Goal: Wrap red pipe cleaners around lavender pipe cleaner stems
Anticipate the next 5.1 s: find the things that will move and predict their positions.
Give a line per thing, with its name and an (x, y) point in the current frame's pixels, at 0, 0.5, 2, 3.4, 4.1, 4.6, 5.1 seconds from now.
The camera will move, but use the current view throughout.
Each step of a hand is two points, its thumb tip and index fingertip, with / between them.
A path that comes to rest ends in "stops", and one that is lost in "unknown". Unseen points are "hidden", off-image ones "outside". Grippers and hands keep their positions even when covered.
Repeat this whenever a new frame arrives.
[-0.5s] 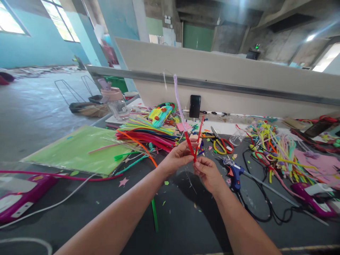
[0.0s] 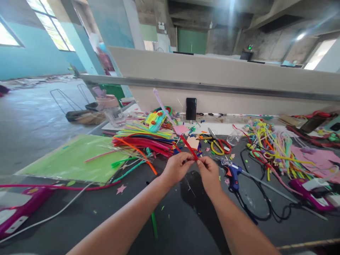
lavender pipe cleaner stem wrapped with red pipe cleaner: (184, 140) (204, 134) (172, 158) (171, 150) (174, 148) (176, 148) (183, 144)
left hand: (193, 161)/(194, 161) (190, 158)/(195, 155) (196, 158)/(194, 157) (192, 155)/(190, 156) (193, 156)/(191, 157) (195, 163)/(197, 159) (194, 167)/(194, 173)
right hand: (197, 162)/(196, 164) (206, 157)/(206, 157) (199, 161)/(195, 159) (195, 163)/(193, 160) (195, 160)/(194, 166) (196, 161)/(195, 169) (202, 163)/(196, 154)

